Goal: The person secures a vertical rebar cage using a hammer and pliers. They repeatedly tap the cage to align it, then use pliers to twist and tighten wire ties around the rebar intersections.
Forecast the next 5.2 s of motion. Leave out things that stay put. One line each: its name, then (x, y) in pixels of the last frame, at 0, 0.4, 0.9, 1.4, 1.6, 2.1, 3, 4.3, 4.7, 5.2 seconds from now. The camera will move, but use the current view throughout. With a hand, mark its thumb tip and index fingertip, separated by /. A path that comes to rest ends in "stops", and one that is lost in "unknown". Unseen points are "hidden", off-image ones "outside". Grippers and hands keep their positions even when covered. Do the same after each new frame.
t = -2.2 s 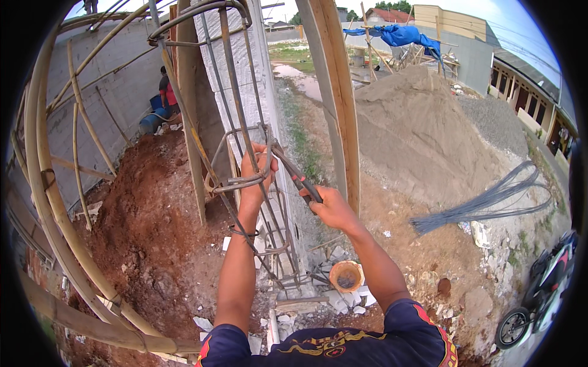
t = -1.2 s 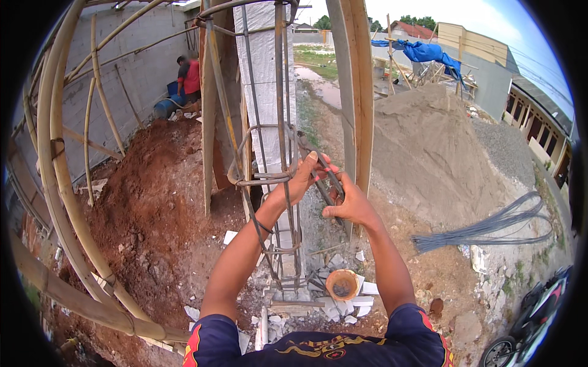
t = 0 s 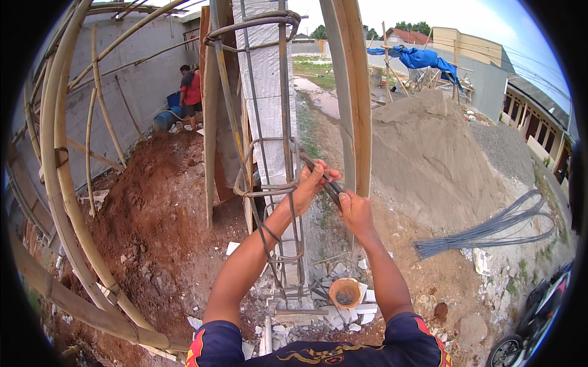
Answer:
dark-handled pliers: (323, 179) (325, 195) (323, 177) (320, 190) (330, 188) (327, 178) (333, 187) (328, 175) (336, 188) (330, 181)
right hand: (338, 195)/(340, 193) (336, 191)/(326, 200) (328, 199)/(339, 191) (335, 191)/(321, 206) (344, 184)/(330, 209) (325, 207)/(353, 188) (344, 194)/(354, 182) (344, 191)/(344, 195) (364, 173)/(354, 183) (331, 198)/(347, 184)

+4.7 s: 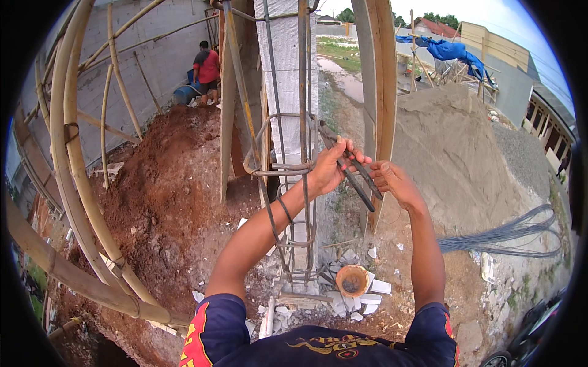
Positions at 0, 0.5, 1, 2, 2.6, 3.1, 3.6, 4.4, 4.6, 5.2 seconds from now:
dark-handled pliers: (355, 172) (349, 165) (355, 181) (299, 272) (256, 287) (257, 285) (265, 308) (279, 302) (286, 317) (287, 327)
left hand: (340, 136)/(350, 150) (340, 136)/(351, 150) (347, 143)/(355, 157) (275, 282)/(282, 266) (240, 268)/(256, 273) (223, 256)/(244, 265) (242, 293)/(266, 296) (279, 316)/(279, 317) (271, 320)/(264, 325) (263, 317)/(267, 319)
right hand: (385, 160)/(374, 169) (349, 183)/(367, 170) (371, 180)/(352, 193) (302, 296)/(314, 270) (301, 307)/(297, 296) (296, 308)/(296, 301) (269, 335)/(273, 316) (287, 322)/(298, 315) (300, 328)/(311, 324) (308, 338)/(316, 333)

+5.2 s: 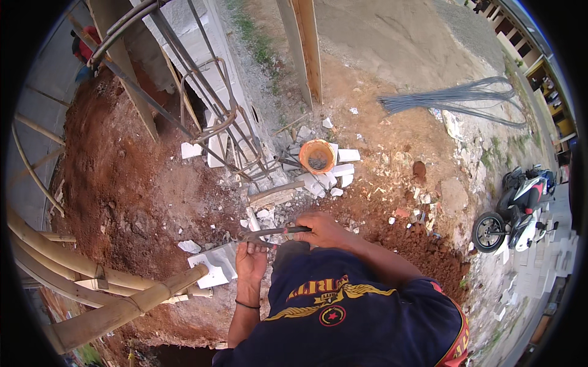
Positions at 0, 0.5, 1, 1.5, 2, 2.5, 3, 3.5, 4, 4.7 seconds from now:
dark-handled pliers: (268, 236) (267, 231) (320, 234) (338, 235) (321, 201) (328, 214) (349, 224) (344, 220) (338, 274) (339, 292)
orange bucket: (316, 157) (316, 157) (316, 157) (316, 157) (316, 157) (316, 157) (316, 156) (331, 168) (322, 258) (326, 268)
small bundle of tie wire: hidden hidden hidden (297, 167) (308, 173) (313, 196) (340, 199) (328, 192) (313, 243) (294, 255)
left hand: (239, 237)/(245, 237) (260, 223)/(272, 221) (305, 229)/(314, 231) (326, 234)/(333, 234) (320, 192)/(320, 196) (332, 210)/(332, 214) (354, 220)/(351, 222) (347, 219)/(342, 217) (342, 267)/(341, 266) (328, 288)/(332, 286)
right hand: (296, 239)/(301, 230) (289, 238)/(294, 234) (340, 189)/(343, 187) (307, 177)/(310, 172) (316, 185)/(316, 184) (329, 174)/(330, 176) (330, 168)/(331, 172) (334, 187)/(335, 190) (321, 211)/(323, 211) (269, 172)/(268, 170)

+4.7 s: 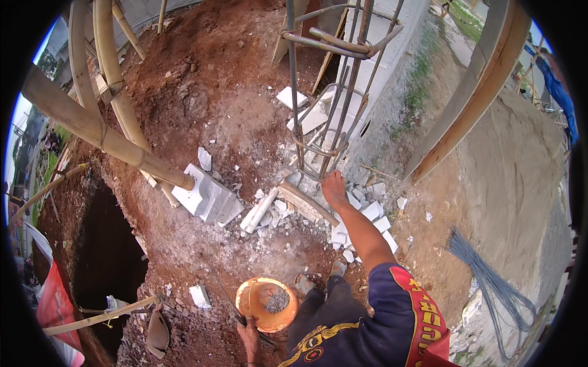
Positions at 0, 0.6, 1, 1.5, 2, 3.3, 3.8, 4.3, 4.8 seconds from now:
dark-handled pliers: (251, 328) (262, 294) (278, 287) (251, 310) (198, 322) hidden (55, 172) (40, 127) hidden
orange bucket: (266, 305) (278, 270) (287, 264) (254, 286) (179, 315) (70, 177) (52, 152) (46, 117) hidden
small bundle of tie wire: (259, 263) (236, 253) (261, 247) (219, 268) (169, 294) hidden (59, 148) (48, 101) hidden
hammer with pipe handle: (342, 187) (338, 183) (323, 256) (309, 191) (248, 266) hidden (85, 181) (66, 142) (55, 65)
left hand: (248, 315)/(253, 318) (266, 283)/(272, 289) (279, 276)/(283, 278) (247, 297)/(255, 301) (191, 310)/(201, 314) (73, 178)/(78, 181) (56, 166)/(59, 171) (42, 123)/(45, 125) unknown
right hand: (324, 183)/(325, 180) (334, 192)/(334, 188) (334, 270)/(336, 267) (317, 212)/(326, 201) (258, 266)/(253, 259) (87, 177)/(91, 173) unknown

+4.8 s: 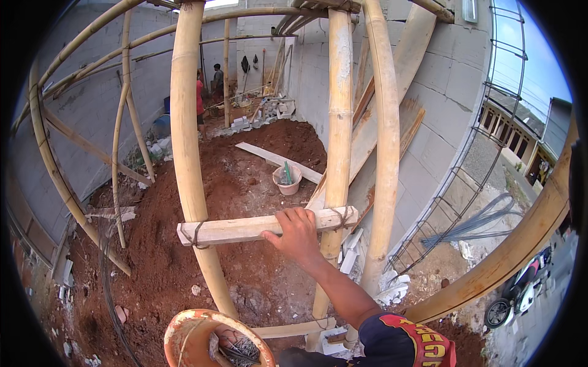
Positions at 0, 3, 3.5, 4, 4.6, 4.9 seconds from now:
orange bucket: (219, 343) hidden hidden outside outside outside
small bundle of tie wire: (110, 298) hidden outside outside outside outside
right hand: (265, 235)/(278, 216) (274, 17)/(294, 17) (273, 15)/(293, 15) (272, 16)/(292, 15) (270, 15)/(290, 15) (272, 10)/(292, 12)

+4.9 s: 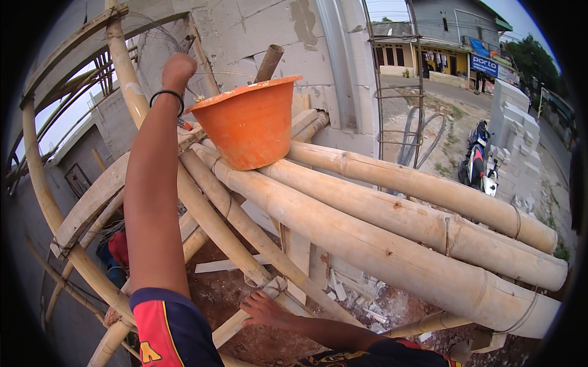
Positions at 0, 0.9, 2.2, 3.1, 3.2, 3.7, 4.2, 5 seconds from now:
dark-handled pliers: (186, 46) (88, 105) (183, 270) (258, 302) (258, 302) (296, 165) (325, 192) (325, 192)
small bundle of tie wire: (173, 44) (87, 190) (199, 170) (212, 200) stops
single thin piece of tie wire: hidden hidden hidden hidden hidden (273, 287) (303, 298) (348, 310)
right hand: (245, 325)/(244, 305) (125, 276)/(126, 205) (207, 198)/(214, 196) (276, 332)/(276, 308) (281, 330)/(276, 307) (316, 222)/(316, 189) (292, 279)/(297, 265) (365, 319)/(356, 328)

